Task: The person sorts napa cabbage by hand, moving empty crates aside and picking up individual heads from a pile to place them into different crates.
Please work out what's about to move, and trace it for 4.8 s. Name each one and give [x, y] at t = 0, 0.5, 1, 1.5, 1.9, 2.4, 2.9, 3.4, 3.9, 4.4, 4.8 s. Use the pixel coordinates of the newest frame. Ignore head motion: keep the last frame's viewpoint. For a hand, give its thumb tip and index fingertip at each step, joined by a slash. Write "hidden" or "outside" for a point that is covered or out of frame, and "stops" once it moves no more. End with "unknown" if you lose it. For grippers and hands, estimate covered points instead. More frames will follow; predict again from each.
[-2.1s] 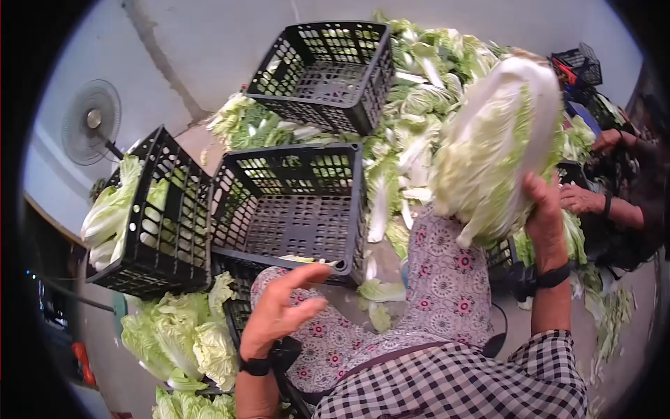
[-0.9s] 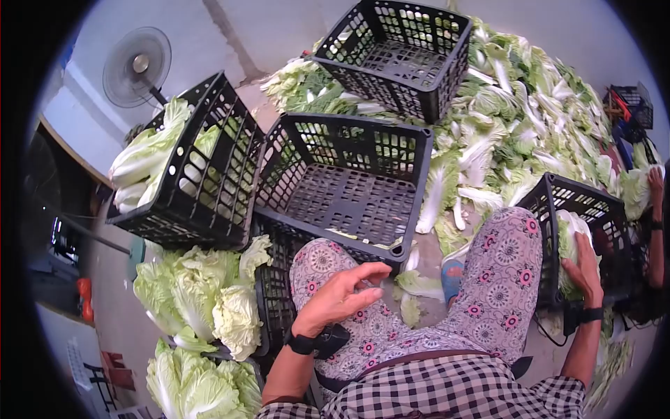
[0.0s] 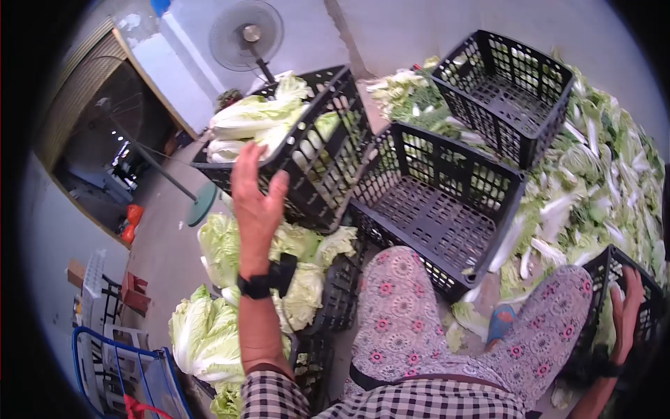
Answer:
black plastic crate with one loose leaf: [434, 207] [434, 207] [434, 207] [433, 206] [436, 218] [439, 225] [452, 233] stops
left hand: [283, 173]/[263, 147] [290, 145]/[280, 137] [287, 145]/[280, 138] [288, 142]/[279, 138] [287, 142]/[279, 136] [272, 129]/[265, 123] [281, 139]/[273, 131] [297, 151]/[289, 144] [295, 164]/[287, 143] [357, 232]/[356, 217] [382, 243]/[383, 221]
right hand: [620, 292]/[629, 270] [587, 210]/[588, 187] [515, 190]/[515, 164] [509, 178]/[511, 167] [516, 199]/[521, 189] [529, 208]/[534, 201] [545, 209]/[549, 201] [546, 213]/[547, 201] [533, 208]/[534, 191] [531, 194]/[535, 176] [517, 197]/[521, 183]

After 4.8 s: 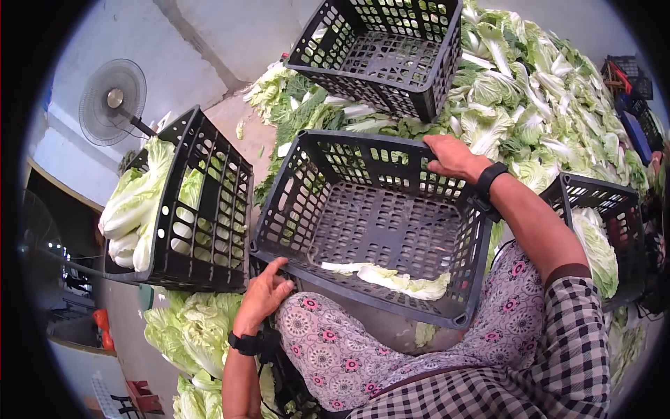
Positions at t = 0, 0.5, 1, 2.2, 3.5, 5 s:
black plastic crate with one loose leaf: [375, 225] [375, 234] [399, 220] hidden outside outside
left hand: [292, 287]/[285, 261] [296, 282]/[296, 277] [280, 285]/[285, 283] outside outside [578, 346]/[585, 307]
right hand: [431, 163]/[430, 145] [421, 164]/[430, 152] [501, 154]/[510, 143] unknown

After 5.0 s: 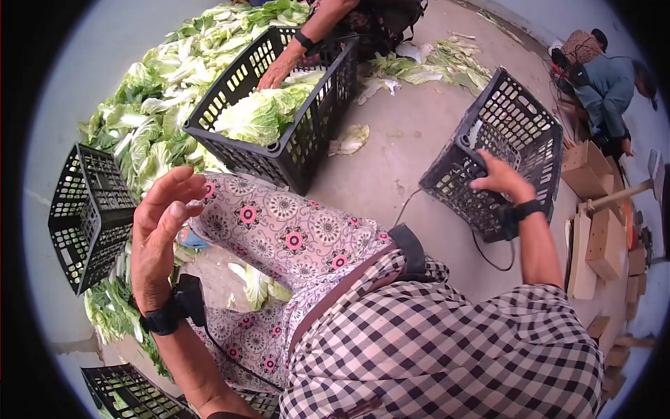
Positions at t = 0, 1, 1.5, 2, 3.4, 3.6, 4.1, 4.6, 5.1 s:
black plastic crate with one loose leaf: [500, 152] [474, 113] [473, 102] [415, 53] stops
right hand: [475, 182]/[479, 154] [486, 141]/[485, 138] [473, 129]/[473, 134] [397, 117]/[392, 112] [74, 224]/[79, 216] [61, 271]/[64, 264] [92, 364]/[96, 360] [92, 184]/[97, 164] [92, 202]/[97, 196]

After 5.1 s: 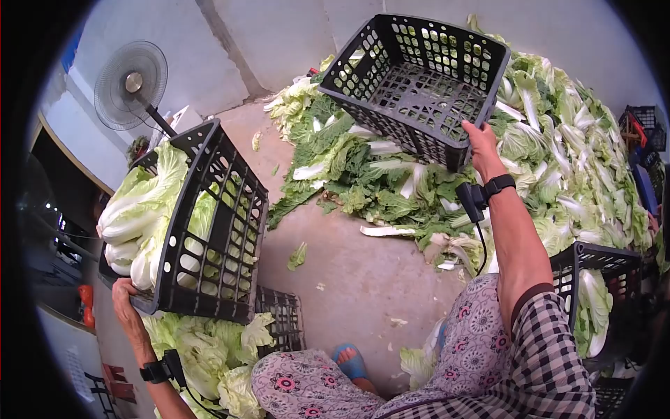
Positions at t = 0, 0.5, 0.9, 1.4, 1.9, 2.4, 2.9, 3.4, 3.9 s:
black plastic crate full of cabbages: [191, 222] [191, 225] [189, 227] [190, 226] [177, 237] [176, 237] [199, 244] [373, 225] [377, 250]
left hand: [120, 286]/[131, 296] [120, 286]/[131, 295] [119, 287]/[130, 296] [120, 288]/[130, 296] [113, 284]/[116, 277] [115, 272]/[120, 268] [122, 279]/[112, 265] [290, 259]/[278, 244] [273, 303]/[281, 280]
right hand: [465, 119]/[469, 120] [463, 120]/[471, 116] [455, 126]/[471, 116] [463, 111]/[471, 112] [274, 156]/[276, 125] [171, 186]/[177, 189] [224, 199]/[225, 171] [467, 219]/[469, 203] [458, 223]/[463, 200]

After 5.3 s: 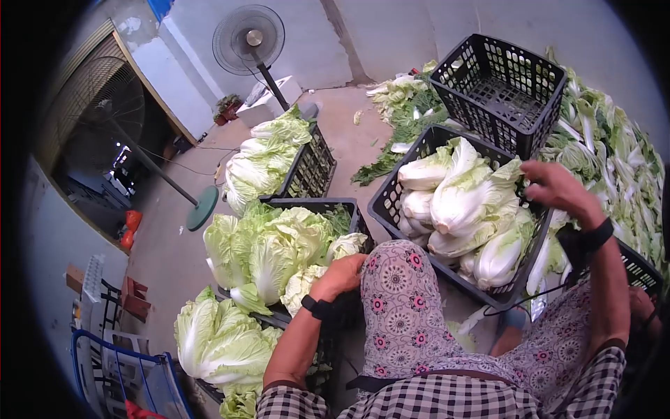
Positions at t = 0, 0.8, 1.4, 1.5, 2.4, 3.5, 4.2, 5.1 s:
black plastic crate full of cabbages: [461, 215] [462, 222] [463, 222] [464, 221] [467, 217] [477, 214] [481, 210] [492, 174]
long white napa cabbage head: [427, 170] [427, 170] [427, 170] [427, 170] [427, 170] [433, 170] [446, 154] [499, 164]
left hand: [371, 275]/[374, 262] [385, 213]/[373, 192] [389, 198]/[381, 181] [389, 197]/[382, 182] [389, 196]/[384, 183] [417, 190]/[418, 160] [438, 166]/[431, 140] [491, 190]/[486, 149]
right hand: [531, 192]/[525, 168] [535, 185]/[536, 165] [529, 176]/[531, 170] [528, 173]/[530, 168] [529, 176]/[529, 168] [531, 177]/[530, 166] [532, 176]/[529, 155] [508, 174]/[509, 144]

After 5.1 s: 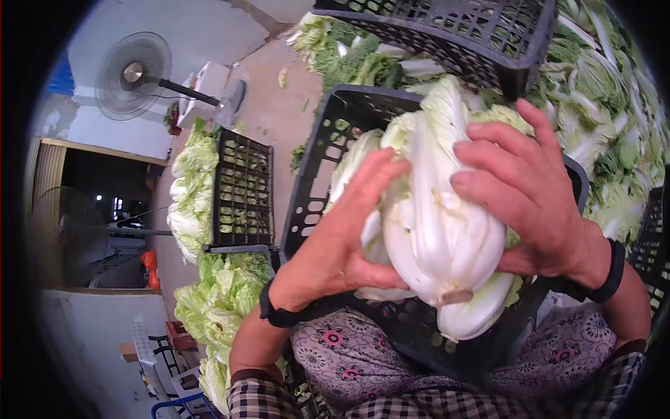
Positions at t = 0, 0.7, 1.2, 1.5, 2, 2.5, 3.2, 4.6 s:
black plastic crate full of cabbages: [419, 241] [417, 230] [419, 231] [427, 228] [418, 227] [417, 228] [423, 227] [433, 208]
long white napa cabbage head: [440, 209] [471, 166] [494, 150] [525, 91] [595, 162] [588, 154] [591, 165] hidden
left hand: [416, 281]/[404, 164] [312, 204]/[295, 178] [309, 201]/[307, 192] [310, 201]/[306, 191] [311, 201]/[305, 192] [311, 201]/[305, 187] [309, 202]/[304, 189] [306, 196]/[303, 187]
right hand: [458, 246]/[455, 175] [485, 216]/[509, 114] [510, 206]/[545, 110] [609, 145]/[613, 88] unknown

